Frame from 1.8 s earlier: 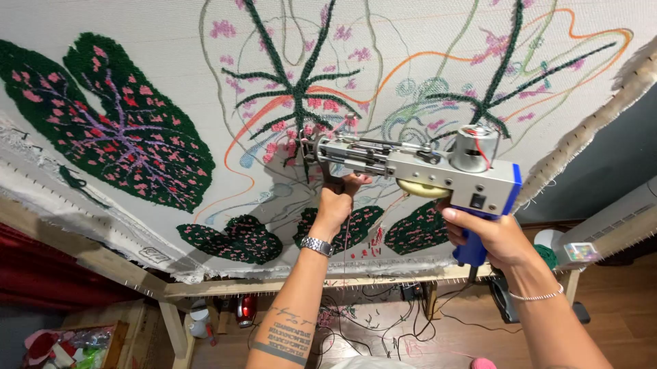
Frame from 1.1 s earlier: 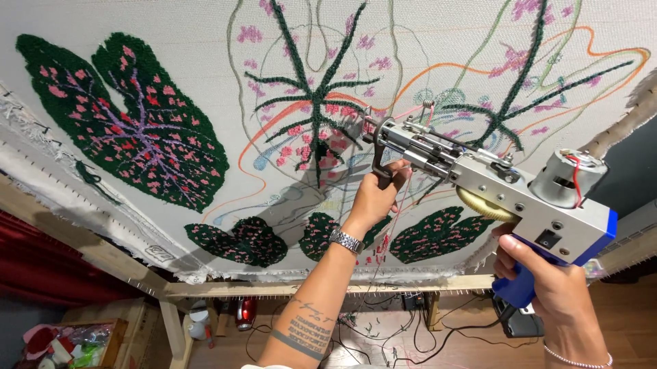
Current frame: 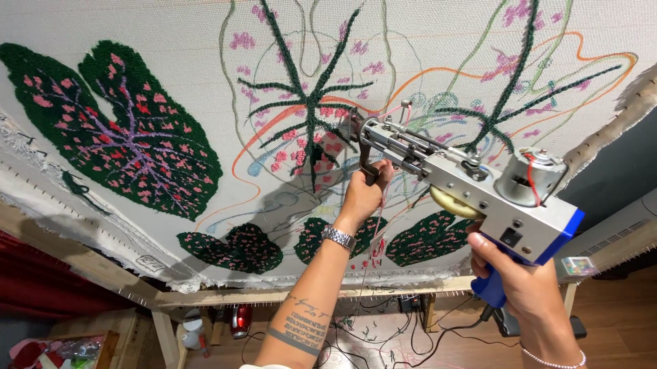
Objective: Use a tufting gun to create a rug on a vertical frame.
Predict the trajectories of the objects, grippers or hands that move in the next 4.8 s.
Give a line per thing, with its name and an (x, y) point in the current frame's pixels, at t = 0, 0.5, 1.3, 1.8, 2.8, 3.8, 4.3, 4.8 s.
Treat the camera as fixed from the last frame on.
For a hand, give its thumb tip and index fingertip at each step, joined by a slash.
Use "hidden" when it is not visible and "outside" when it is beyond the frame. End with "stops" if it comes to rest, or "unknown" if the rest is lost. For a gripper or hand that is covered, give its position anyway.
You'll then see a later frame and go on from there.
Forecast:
silver and blue tufting gun: (467, 187) (451, 183) (484, 193) (473, 197) (463, 188) (465, 188) (446, 181) (444, 177)
left hand: (391, 167)/(395, 169) (385, 157)/(389, 158) (407, 175)/(411, 174) (410, 188)/(401, 182) (398, 182)/(395, 185) (403, 177)/(394, 172) (392, 168)/(383, 162) (391, 164)/(389, 161)
right hand: (476, 238)/(481, 231) (450, 230)/(457, 227) (501, 246)/(506, 236) (489, 246)/(491, 237) (471, 236)/(479, 227) (476, 236)/(483, 228) (451, 228)/(459, 221) (447, 223)/(457, 223)

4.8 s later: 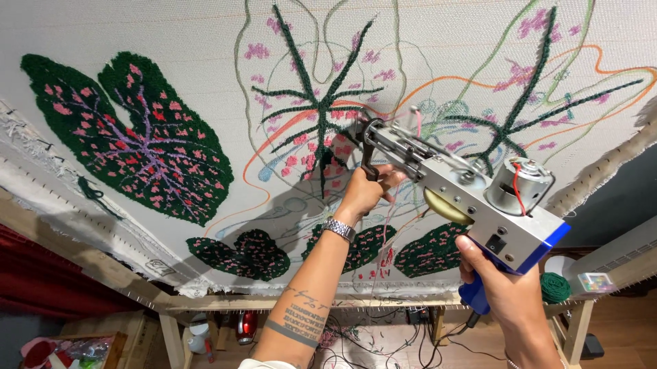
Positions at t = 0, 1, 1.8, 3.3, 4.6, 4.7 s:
silver and blue tufting gun: (459, 192) (501, 217) (485, 204) (475, 201) (485, 201) (475, 196)
left hand: (404, 176)/(402, 172) (415, 209)/(420, 189) (416, 197)/(413, 200) (413, 188)/(404, 173) (421, 195)/(421, 190) (418, 188)/(416, 186)
right hand: (462, 240)/(472, 240) (516, 274)/(519, 266) (500, 258)/(503, 252) (484, 257)/(487, 250) (492, 256)/(493, 246) (483, 250)/(487, 241)

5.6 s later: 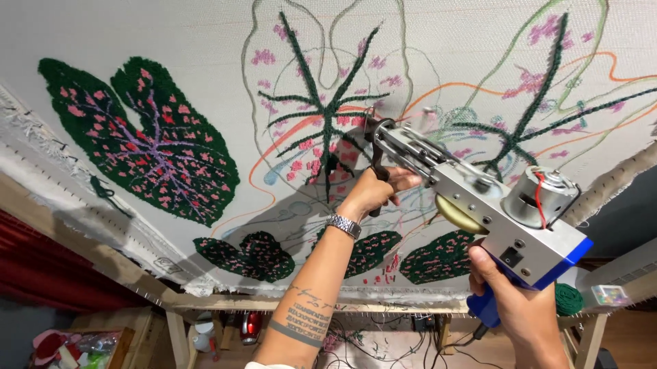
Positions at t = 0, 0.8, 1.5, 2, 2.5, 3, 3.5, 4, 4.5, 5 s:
silver and blue tufting gun: (474, 199) (494, 216) (482, 209) (479, 207) (465, 201) (466, 201) (495, 219) (500, 225) (488, 212) (469, 203)
left hand: (412, 182)/(412, 180) (419, 198)/(425, 201) (418, 202)/(412, 206) (420, 198)/(418, 198) (410, 183)/(405, 188) (400, 187)/(410, 175) (412, 206)/(418, 192) (411, 213)/(424, 207) (400, 210)/(418, 201) (408, 188)/(412, 192)
right hand: (475, 253)/(482, 251) (508, 270)/(513, 266) (493, 262)/(490, 253) (487, 260)/(489, 252) (470, 254)/(479, 248) (474, 250)/(482, 247) (508, 277)/(511, 274) (515, 283)/(512, 272) (503, 268)/(501, 258) (478, 257)/(487, 248)

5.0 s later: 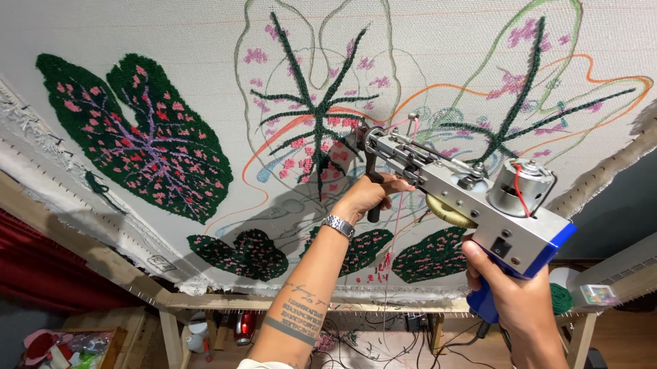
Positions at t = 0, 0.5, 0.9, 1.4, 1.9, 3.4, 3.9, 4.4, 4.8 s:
silver and blue tufting gun: (462, 197) (458, 196) (477, 201) (512, 219) (526, 225) (525, 221) (521, 219) stops
left hand: (404, 184)/(407, 187) (408, 182)/(403, 184) (402, 184)/(411, 183) (430, 201)/(435, 200) (372, 155)/(372, 151) (359, 142)/(353, 141) (357, 141)/(350, 137) (359, 138)/(355, 137) (352, 149)/(345, 148)
right hand: (469, 246)/(479, 238) (463, 244)/(472, 244) (486, 249)/(493, 245) (530, 274)/(533, 266) (544, 279)/(542, 265) (543, 277)/(538, 259) (538, 277)/(533, 259) (536, 276)/(533, 255) (538, 276)/(534, 264)

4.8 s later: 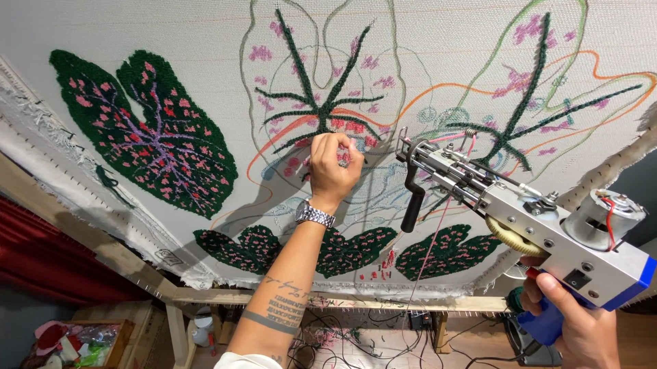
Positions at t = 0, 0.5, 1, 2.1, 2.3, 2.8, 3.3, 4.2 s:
left hand: (354, 145)/(347, 144) (362, 136)/(359, 131) (354, 144)/(350, 141) (360, 134)/(357, 128) (357, 134)/(352, 131) (366, 133)/(359, 126) (359, 151)/(353, 151) (342, 133)/(332, 127)
right hand: (543, 276)/(539, 264) (542, 277)/(540, 262) (545, 279)/(541, 264) (547, 282)/(542, 262) (549, 282)/(549, 264) (548, 283)/(548, 264) (551, 285)/(547, 266) (557, 287)/(556, 263)

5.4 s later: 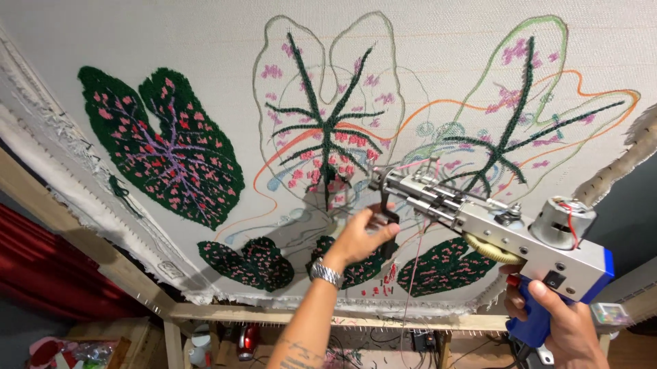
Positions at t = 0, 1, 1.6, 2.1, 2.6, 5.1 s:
silver and blue tufting gun: (500, 231) (463, 263) (468, 287) (458, 297) (470, 291) (480, 269)
left hand: (396, 229)/(390, 210) (384, 246)/(389, 250) (386, 257)/(387, 263) (379, 267)/(378, 271) (381, 262)/(381, 262) (413, 270)/(401, 256)
right hand: (536, 284)/(521, 268) (481, 308)/(477, 301) (480, 339)/(483, 326) (471, 355)/(478, 344) (521, 357)/(524, 345) unknown

